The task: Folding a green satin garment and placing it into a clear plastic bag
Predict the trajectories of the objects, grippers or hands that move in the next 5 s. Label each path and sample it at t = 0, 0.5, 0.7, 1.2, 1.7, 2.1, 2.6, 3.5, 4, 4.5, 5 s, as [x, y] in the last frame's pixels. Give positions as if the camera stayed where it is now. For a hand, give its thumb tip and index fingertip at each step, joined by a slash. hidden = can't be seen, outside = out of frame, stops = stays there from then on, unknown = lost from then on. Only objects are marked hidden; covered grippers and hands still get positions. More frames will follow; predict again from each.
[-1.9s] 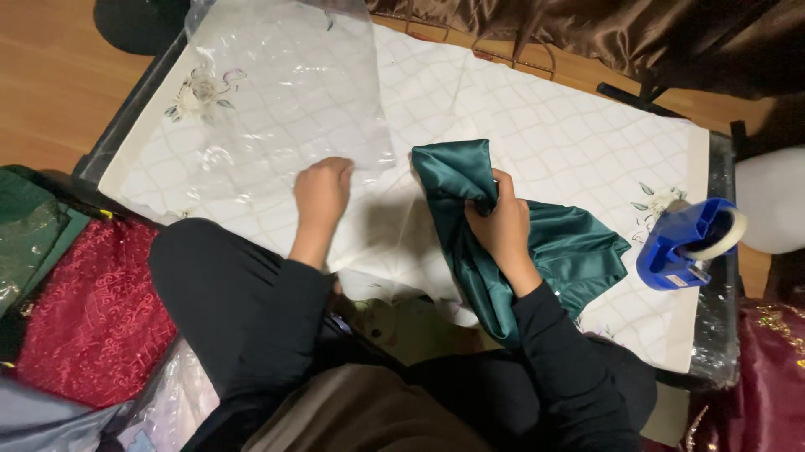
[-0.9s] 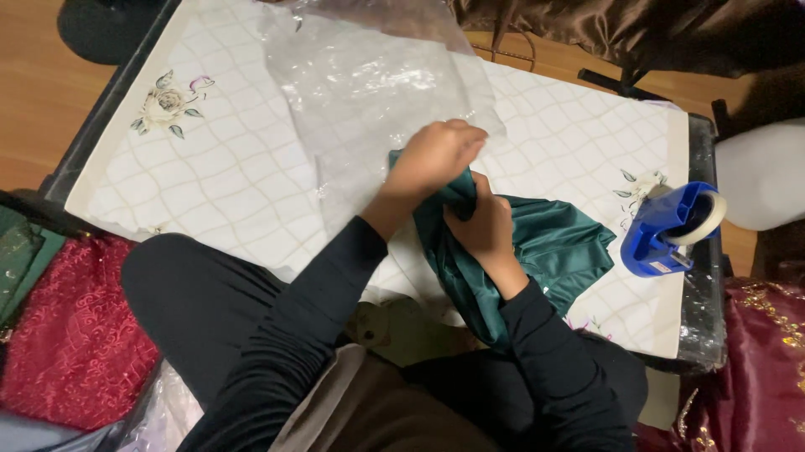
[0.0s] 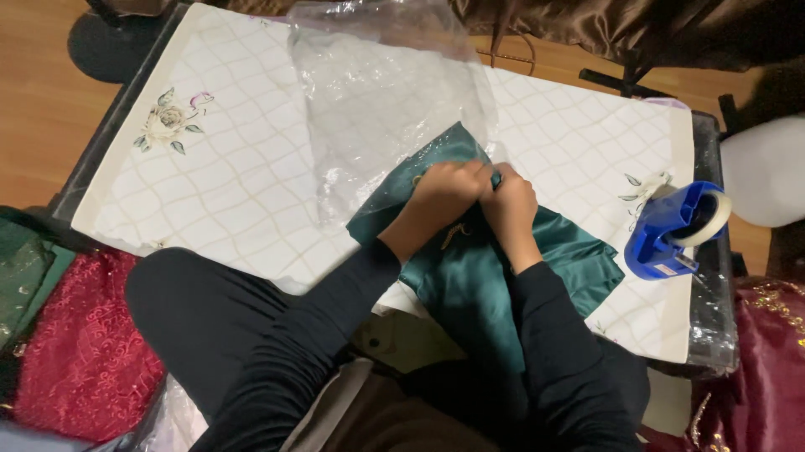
green satin garment with gold buttons: [484, 241] [500, 238] [498, 245] [490, 240] [483, 242] [472, 232] [470, 229] [468, 217] stops
clear plastic bag: [390, 107] [384, 112] [390, 111] [377, 117] [379, 128] [360, 135] [348, 128] stops
left hand: [477, 175]/[478, 178] [397, 207]/[408, 167] [375, 220]/[381, 184] [380, 246]/[393, 213] [356, 237]/[329, 209] [377, 252]/[351, 217] [382, 245]/[364, 211] [397, 269]/[405, 259] [395, 264]/[375, 232] [395, 267]/[386, 235] [393, 269]/[382, 237]
right hand: [485, 180]/[493, 179] [454, 214]/[476, 180] [413, 264]/[438, 223] [404, 266]/[419, 225] [417, 252]/[424, 228] [410, 237]/[414, 214] [404, 277]/[417, 228] [415, 265]/[411, 217] [411, 260]/[417, 211] [427, 236]/[427, 215] [390, 241]/[407, 200]

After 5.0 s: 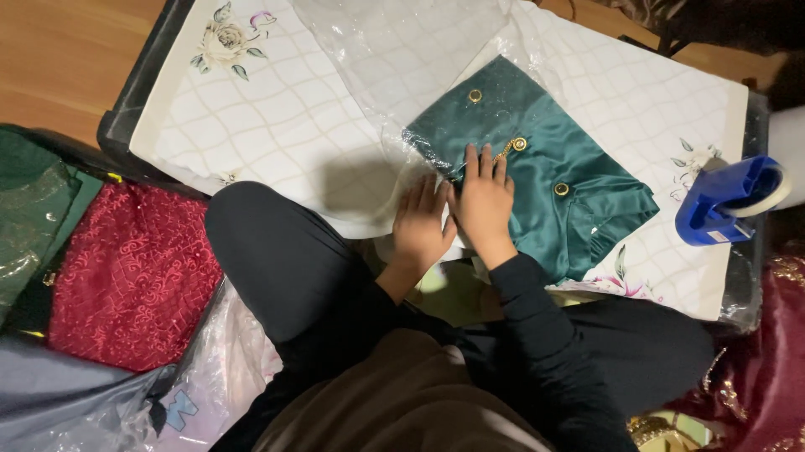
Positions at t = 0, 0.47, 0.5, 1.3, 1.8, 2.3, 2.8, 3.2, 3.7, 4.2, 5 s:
green satin garment with gold buttons: [532, 168] [532, 170] [533, 170] [510, 162] [512, 149] [505, 153] [497, 142] [455, 118] [392, 72] [370, 44] [365, 59]
clear plastic bag: [421, 56] [419, 56] [419, 57] [385, 54] [380, 51] [375, 58] [379, 56] [384, 55] [378, 63] [386, 55] [378, 78]
left hand: [450, 216]/[445, 182] [451, 213]/[444, 176] [452, 213]/[444, 176] [447, 217]/[449, 187] [456, 219]/[449, 195] [464, 218]/[452, 200] [470, 220]/[450, 201] [473, 222]/[453, 207] [467, 225]/[459, 186] [450, 216]/[449, 193] [401, 176]/[398, 175]
right hand: [448, 188]/[473, 146] [468, 183]/[469, 156] [470, 184]/[471, 157] [443, 177]/[454, 169] [461, 191]/[490, 156] [574, 201]/[616, 204] [545, 195]/[558, 196] [497, 176]/[510, 173] [448, 123]/[453, 119] [421, 98]/[427, 92] [417, 149]/[413, 168]

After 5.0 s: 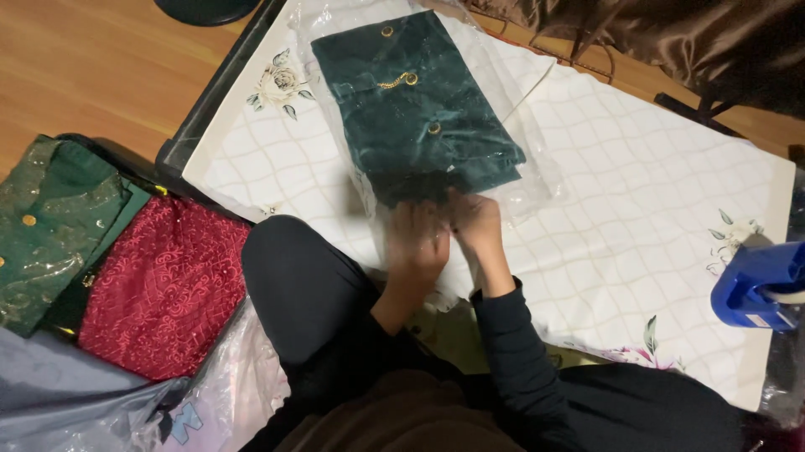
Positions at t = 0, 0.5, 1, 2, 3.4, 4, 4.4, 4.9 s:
green satin garment with gold buttons: [415, 107] [410, 100] [404, 89] [392, 89] [392, 89] [392, 89] [392, 89] [400, 93]
clear plastic bag: [425, 126] [420, 120] [417, 114] [406, 116] [406, 116] [406, 116] [406, 116] [407, 122]
left hand: [437, 219]/[435, 218] [437, 228]/[431, 185] [437, 229]/[429, 190] [409, 188]/[400, 150] [376, 164]/[364, 143] [413, 163]/[413, 136] [404, 160]/[390, 130] [366, 152]/[322, 133]
right hand: [453, 191]/[447, 208] [433, 191]/[429, 197] [430, 189]/[428, 179] [445, 173]/[456, 133] [467, 146]/[489, 124] [413, 150]/[417, 114] [423, 139]/[430, 114] [503, 132]/[540, 124]

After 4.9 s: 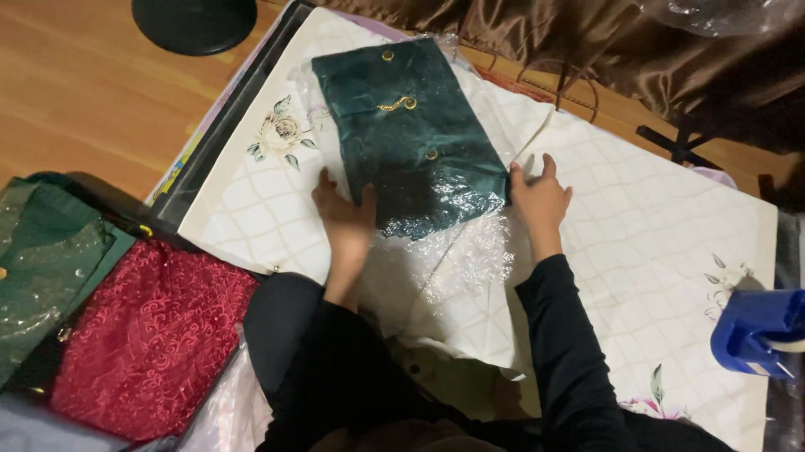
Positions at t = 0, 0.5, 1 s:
green satin garment with gold buttons: [410, 133] [418, 141] [436, 154]
clear plastic bag: [418, 163] [425, 175] [442, 187]
left hand: [372, 187]/[326, 168] [391, 186]/[374, 187] [414, 195]/[396, 179]
right hand: [508, 165]/[543, 156] [498, 179]/[505, 187] [504, 188]/[509, 190]

